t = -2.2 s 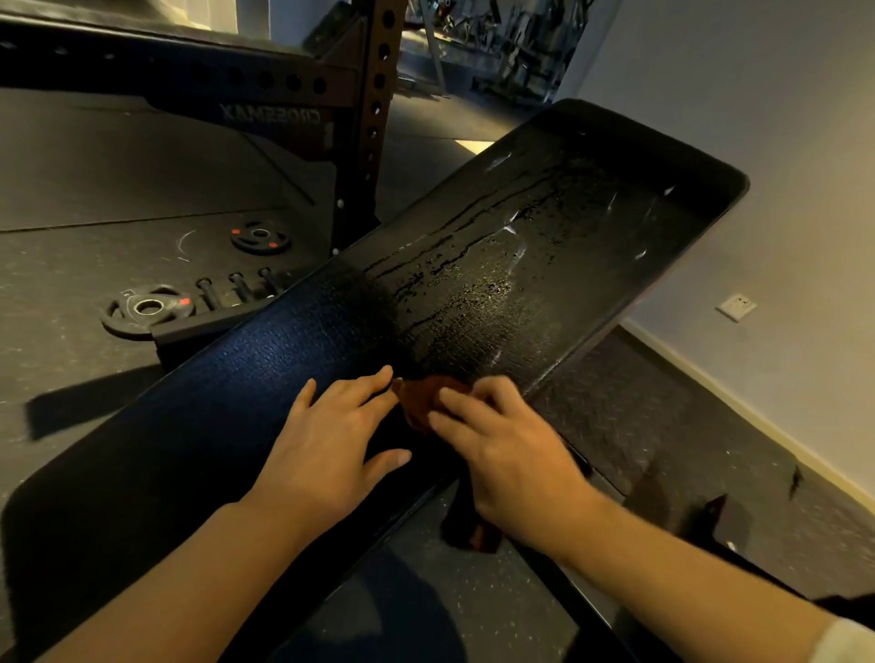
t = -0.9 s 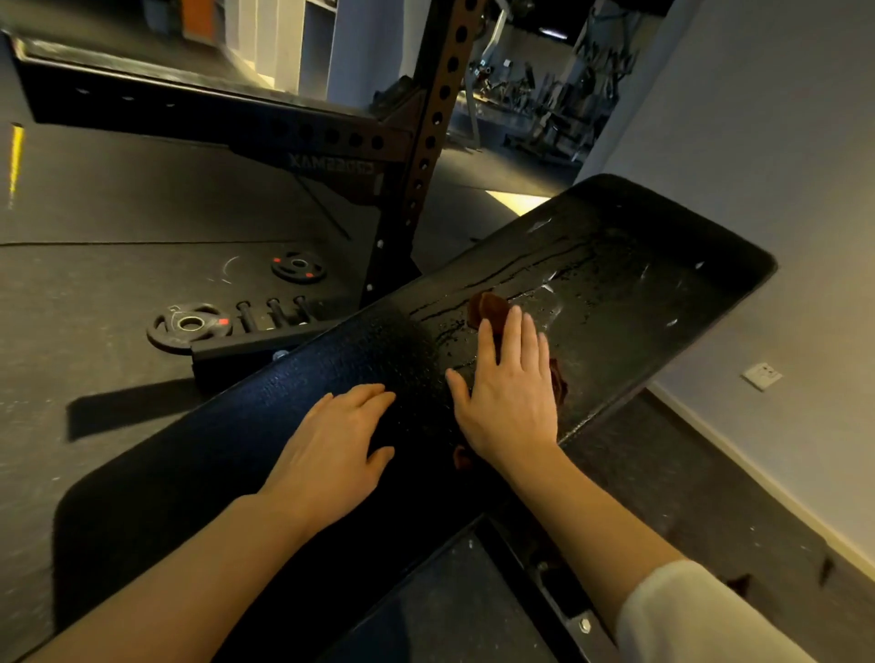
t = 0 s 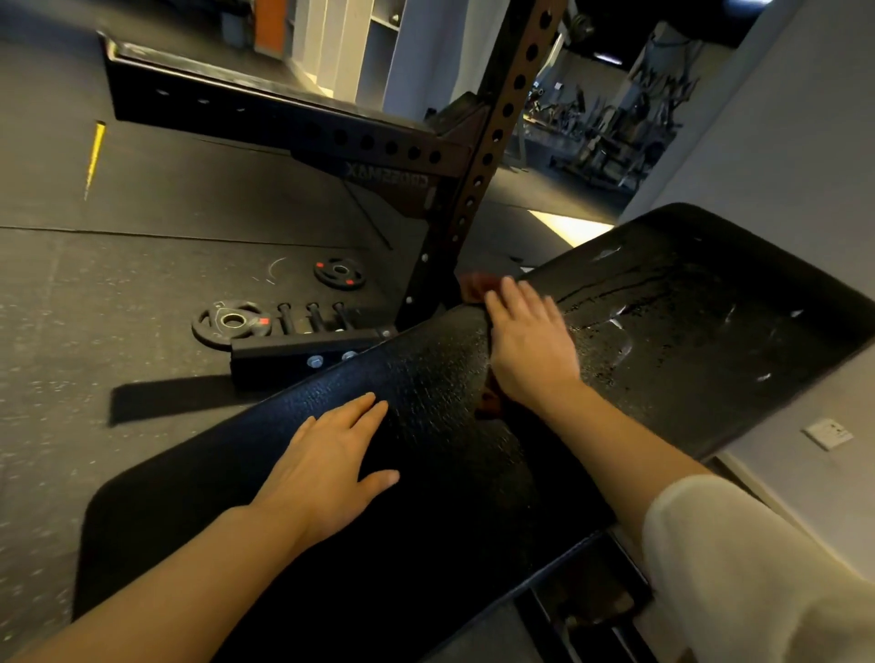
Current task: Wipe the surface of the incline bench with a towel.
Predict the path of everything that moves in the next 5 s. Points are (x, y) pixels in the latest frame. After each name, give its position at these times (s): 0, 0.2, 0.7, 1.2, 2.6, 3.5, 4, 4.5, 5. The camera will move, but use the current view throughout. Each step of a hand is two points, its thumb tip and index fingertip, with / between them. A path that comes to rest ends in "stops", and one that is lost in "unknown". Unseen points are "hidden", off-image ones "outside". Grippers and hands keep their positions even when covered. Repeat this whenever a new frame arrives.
dark red towel: (495, 328) (470, 333) (577, 291) (597, 282) (666, 311) (747, 357) (755, 331) (755, 324) (782, 301)
left hand: (401, 466)/(391, 387) (400, 465)/(391, 389) (412, 440)/(414, 363) (491, 427)/(488, 342) (491, 423)/(498, 340) (582, 446)/(578, 348) (674, 394)/(665, 323) (664, 397)/(661, 319) (662, 395)/(661, 317)
right hand: (494, 333)/(491, 283) (445, 331)/(450, 283) (573, 292)/(579, 246) (598, 280)/(596, 238) (659, 337)/(666, 281) (751, 403)/(744, 355) (770, 370)/(749, 323) (748, 373)/(737, 323) (757, 329)/(754, 282)

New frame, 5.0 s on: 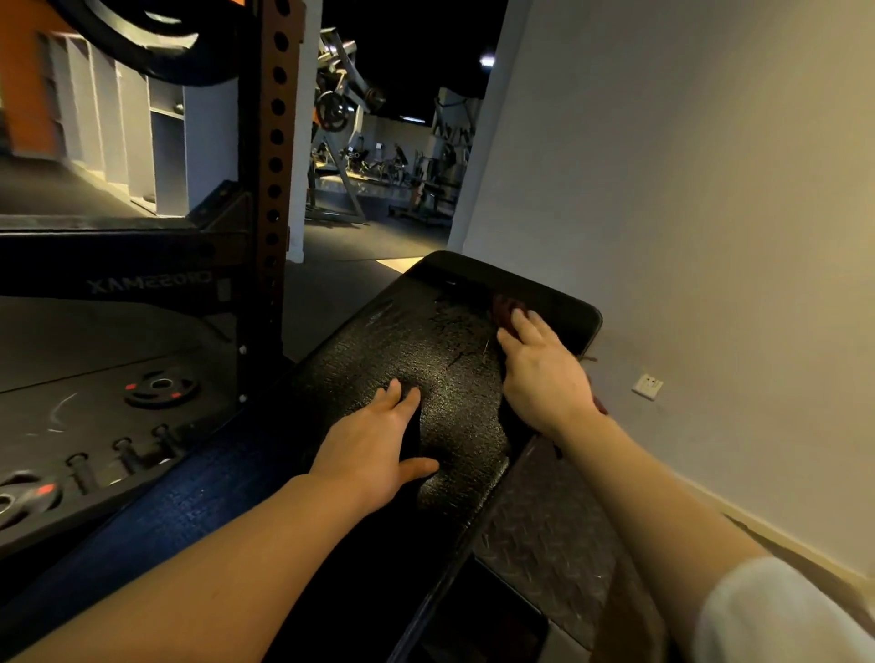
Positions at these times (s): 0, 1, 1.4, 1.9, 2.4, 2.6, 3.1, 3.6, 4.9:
dark red towel: (517, 328) (459, 305) (399, 354) (389, 290) (352, 316) (378, 293) (365, 300) (438, 278) (424, 276)
left hand: (440, 456)/(425, 374) (431, 457)/(410, 374) (388, 461)/(370, 391) (348, 422)/(315, 366) (337, 429)/(306, 370) (332, 430)/(304, 370) (328, 431)/(303, 371) (356, 401)/(339, 336) (400, 377)/(387, 316)
right hand: (506, 359)/(495, 316) (447, 332)/(447, 295) (409, 382)/(390, 340) (376, 310)/(377, 282) (368, 342)/(346, 311) (367, 321)/(364, 289) (363, 336)/(356, 302) (433, 308)/(432, 268) (423, 294)/(420, 262)

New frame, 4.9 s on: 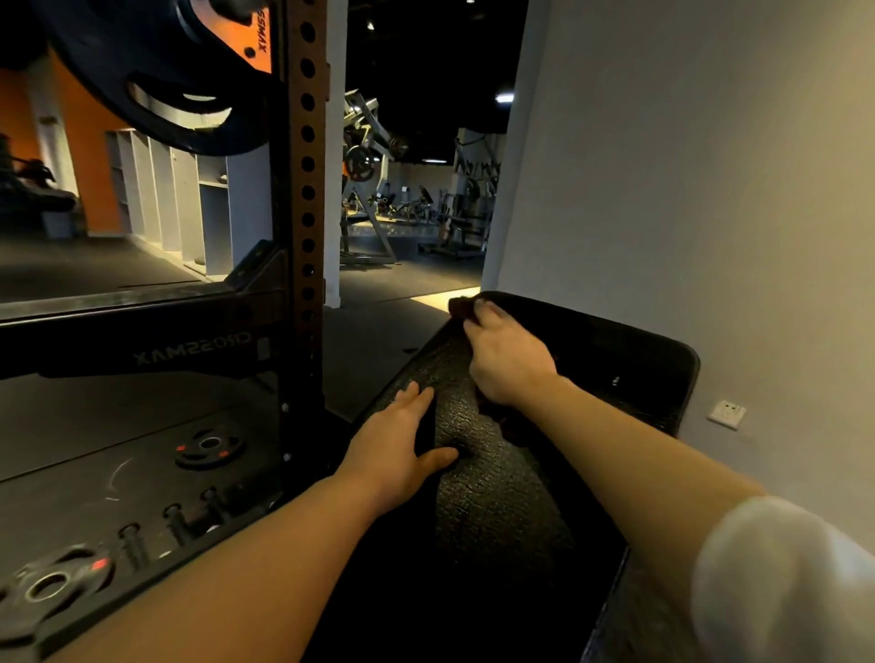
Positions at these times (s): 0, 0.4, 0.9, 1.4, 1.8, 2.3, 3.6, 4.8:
dark red towel: (473, 323) (495, 312) (624, 390) (622, 323) (640, 395) (519, 502) outside hidden
left hand: (458, 447)/(435, 374) (453, 447)/(435, 375) (529, 451)/(520, 381) (571, 485)/(552, 404) (560, 488)/(548, 411) outside/(455, 568) outside unknown
right hand: (473, 343)/(467, 307) (494, 342)/(492, 309) (614, 346)/(617, 318) (606, 360)/(608, 320) (634, 371)/(629, 332) (510, 595)/(501, 513) outside unknown

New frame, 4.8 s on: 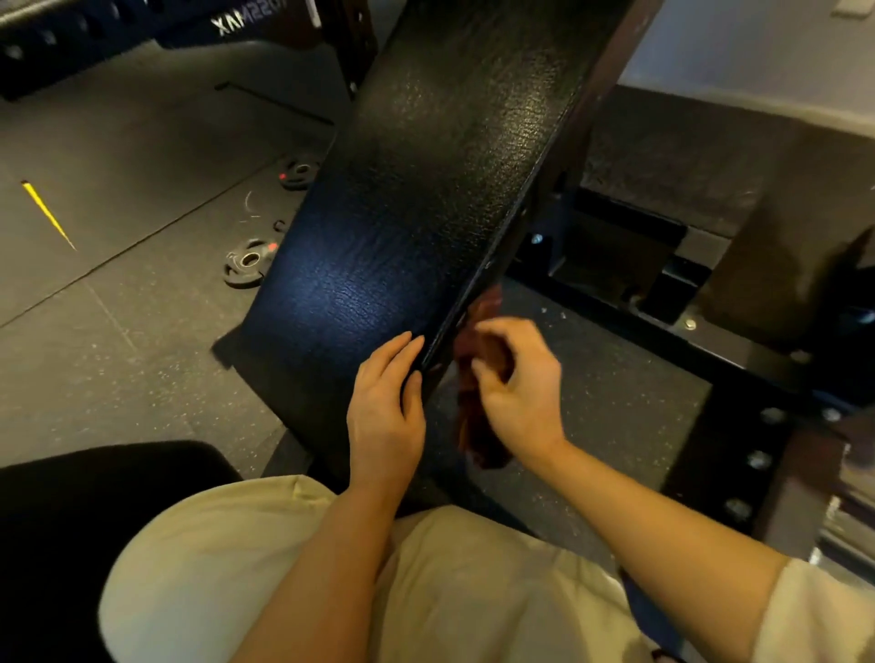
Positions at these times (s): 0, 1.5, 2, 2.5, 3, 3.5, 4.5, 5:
dark red towel: (480, 376) (501, 306) (503, 287) (484, 327) (482, 313) (462, 323) (438, 384) (432, 390)
left hand: (413, 373)/(414, 338) (407, 366)/(407, 332) (411, 356)/(403, 314) (411, 376)/(406, 331) (423, 375)/(419, 325) (419, 369)/(418, 325) (390, 404)/(379, 354) (353, 442)/(372, 364)
right hand: (479, 367)/(479, 329) (487, 324)/(493, 286) (492, 286)/(509, 253) (476, 323)/(506, 278) (493, 269)/(500, 241) (483, 265)/(498, 246) (447, 357)/(456, 337) (442, 381)/(455, 337)

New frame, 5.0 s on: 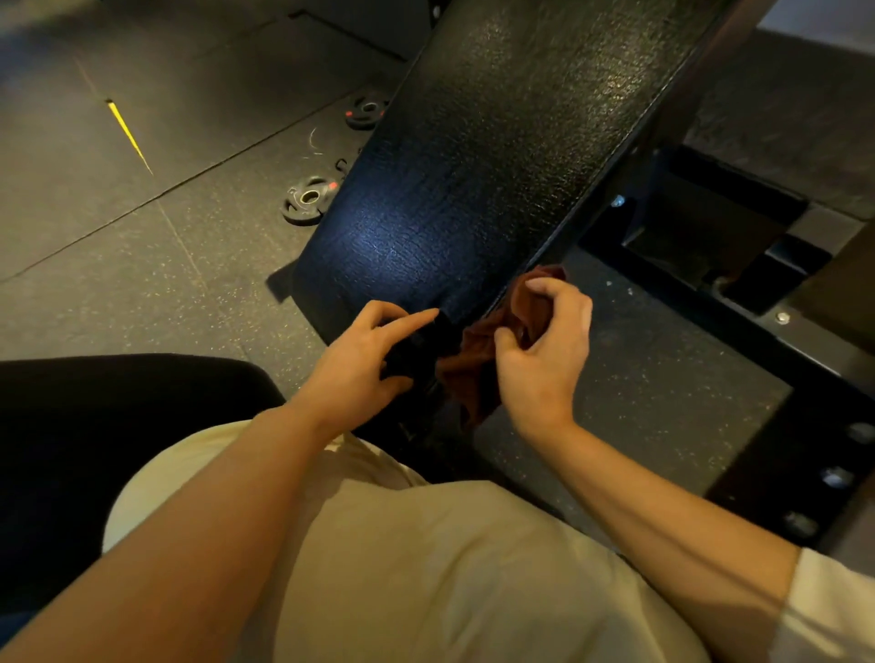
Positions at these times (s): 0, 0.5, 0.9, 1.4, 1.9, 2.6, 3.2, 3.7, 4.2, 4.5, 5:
dark red towel: (495, 342) (498, 349) (464, 415) (470, 366) (466, 412) (453, 390) (418, 432) (499, 362) (558, 264) (577, 253) (611, 204)
left hand: (405, 384)/(434, 306) (412, 384)/(434, 307) (419, 405)/(429, 306) (421, 407)/(431, 306) (414, 394)/(430, 306) (383, 385)/(406, 320) (369, 394)/(397, 328) (397, 374)/(423, 321) (479, 290)/(509, 227) (563, 217)/(587, 148) (595, 163)/(612, 106)
right hand: (508, 333)/(530, 288) (508, 331)/(517, 311) (471, 381)/(480, 370) (476, 375)/(471, 347) (484, 391)/(485, 371) (462, 375)/(458, 365) (443, 436)/(426, 422) (521, 334)/(518, 317) (607, 237)/(619, 171) (590, 263)/(580, 220) (614, 191)/(617, 167)

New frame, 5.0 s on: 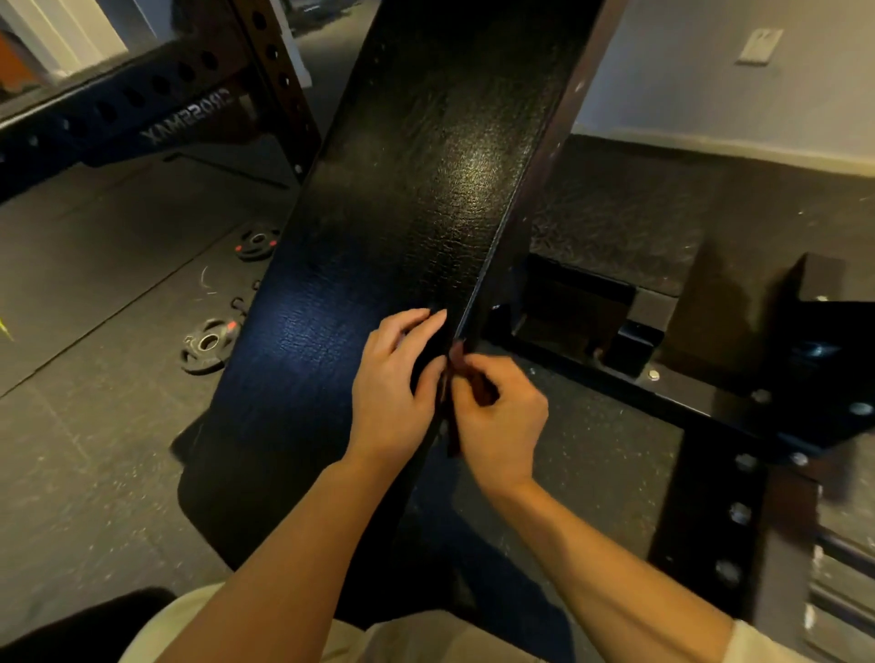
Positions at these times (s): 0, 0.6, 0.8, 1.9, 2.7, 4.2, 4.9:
dark red towel: (459, 388) (471, 345) (467, 349) (484, 391) (497, 348) (522, 249) (530, 231)
left hand: (435, 358)/(436, 309) (436, 359)/(436, 310) (437, 360)/(437, 310) (436, 364)/(435, 314) (433, 339)/(437, 304) (493, 206)/(502, 172) (491, 205)/(500, 170)
right hand: (459, 376)/(455, 356) (471, 387)/(480, 315) (466, 388)/(472, 321) (485, 391)/(474, 346) (502, 330)/(505, 291) (520, 247)/(519, 215) (510, 250)/(530, 216)

